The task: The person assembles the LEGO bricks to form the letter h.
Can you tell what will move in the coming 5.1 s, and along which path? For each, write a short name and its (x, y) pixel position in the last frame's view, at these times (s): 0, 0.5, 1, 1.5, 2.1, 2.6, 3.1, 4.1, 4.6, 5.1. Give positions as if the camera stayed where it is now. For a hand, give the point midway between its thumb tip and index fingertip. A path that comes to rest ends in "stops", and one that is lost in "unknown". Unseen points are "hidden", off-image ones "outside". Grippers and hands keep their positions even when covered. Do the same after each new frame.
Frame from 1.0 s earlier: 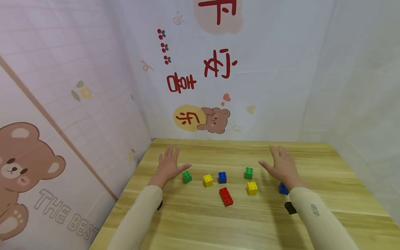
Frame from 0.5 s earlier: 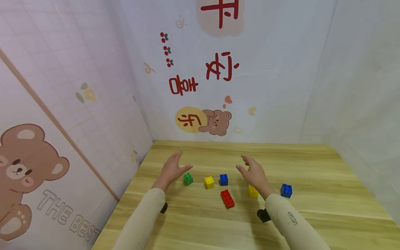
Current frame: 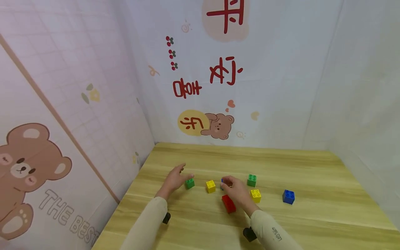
green square brick: (189, 183) (189, 183) (189, 182) (189, 182) (196, 185) (203, 189) stops
yellow square brick: (211, 186) (211, 186) (211, 186) (210, 186) (211, 185) (207, 179) (202, 183) stops
left hand: (189, 170) (188, 180) (187, 184) (188, 185) (195, 186) (202, 189) (203, 190) (203, 190) (202, 189) (194, 181)
right hand: (221, 183) (217, 187) (213, 186) (211, 186) (211, 185) (208, 180) (202, 184) (203, 185) (206, 183) (219, 179)

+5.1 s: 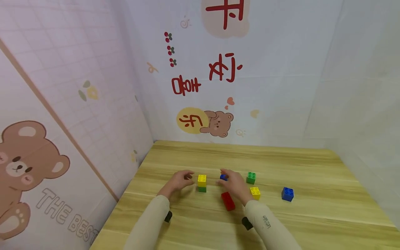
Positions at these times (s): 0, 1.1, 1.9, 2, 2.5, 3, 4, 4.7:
left hand: (194, 179) (202, 160) (217, 156) (220, 156) (238, 162) (250, 177) (258, 194) (259, 194)
right hand: (218, 177) (275, 168) (294, 173) (296, 175) (304, 183) (299, 188) (294, 192) (293, 192)

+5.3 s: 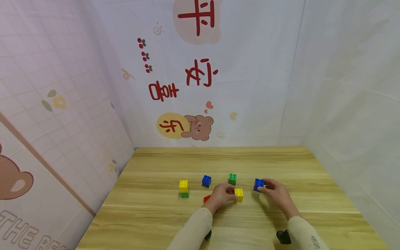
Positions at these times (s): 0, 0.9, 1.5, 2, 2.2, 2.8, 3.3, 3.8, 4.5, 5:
blue square brick: (259, 185) (241, 188) stops
left hand: (238, 196) (238, 196) (238, 197) (239, 196) (238, 196) (237, 194) (230, 181) (221, 168) (199, 162) (186, 167)
right hand: (261, 186) (243, 189) (241, 190) (241, 190) (241, 190) (243, 189) (244, 180) (238, 174) (220, 183) (214, 194)

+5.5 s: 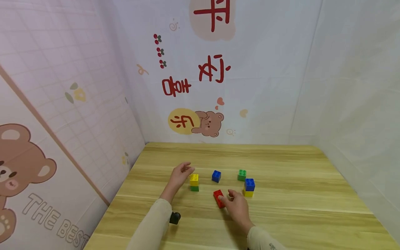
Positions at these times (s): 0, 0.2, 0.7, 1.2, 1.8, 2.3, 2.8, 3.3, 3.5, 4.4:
green square brick: (194, 188) (194, 188) (194, 188) (195, 188) (195, 188) (200, 188) (213, 190) (227, 192) (232, 192) (238, 193)
yellow square brick: (194, 180) (194, 180) (194, 180) (195, 179) (195, 180) (199, 180) (213, 182) (228, 183) (233, 182) (240, 186)
long red brick: (219, 199) (219, 198) (220, 198) (221, 198) (224, 195) (228, 180) (244, 171) (254, 170) (255, 170) (247, 177)
left hand: (192, 166) (191, 169) (191, 175) (192, 178) (194, 179) (199, 180) (212, 183) (227, 184) (233, 184) (239, 184)
right hand: (224, 195) (223, 198) (222, 201) (221, 203) (224, 198) (229, 183) (247, 173) (256, 173) (257, 173) (248, 180)

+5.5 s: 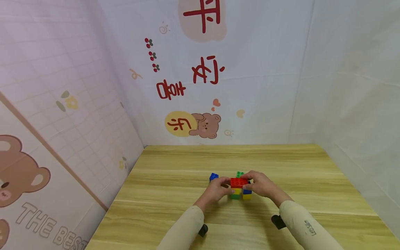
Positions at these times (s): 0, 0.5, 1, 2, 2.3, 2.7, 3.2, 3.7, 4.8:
right hand: (242, 186) (244, 185) (250, 188) (245, 185) (246, 184) (245, 185) (251, 187) (250, 185) (245, 185)

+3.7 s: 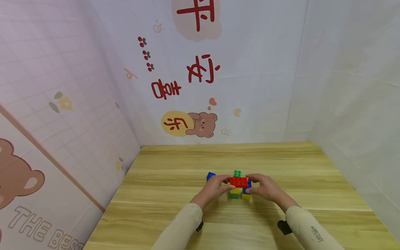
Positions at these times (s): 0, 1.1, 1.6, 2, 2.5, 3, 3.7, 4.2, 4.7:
green square brick: (234, 196) (230, 197) (216, 198) stops
yellow square brick: (235, 191) (231, 192) (217, 194) stops
yellow square brick: (246, 197) (242, 198) (228, 199) stops
blue square brick: (247, 190) (243, 192) (228, 194) stops
long red brick: (239, 182) (235, 184) (220, 185) stops
blue square brick: (211, 176) (211, 176) (211, 176) (211, 176) (211, 176) (211, 176) (211, 176) (210, 179) (202, 179)
left hand: (236, 184) (232, 186) (217, 188) (217, 188) (214, 191) (201, 183) (207, 178) (209, 179) (201, 180)
right hand: (246, 185) (241, 185) (225, 187) (226, 187) (229, 188) stops

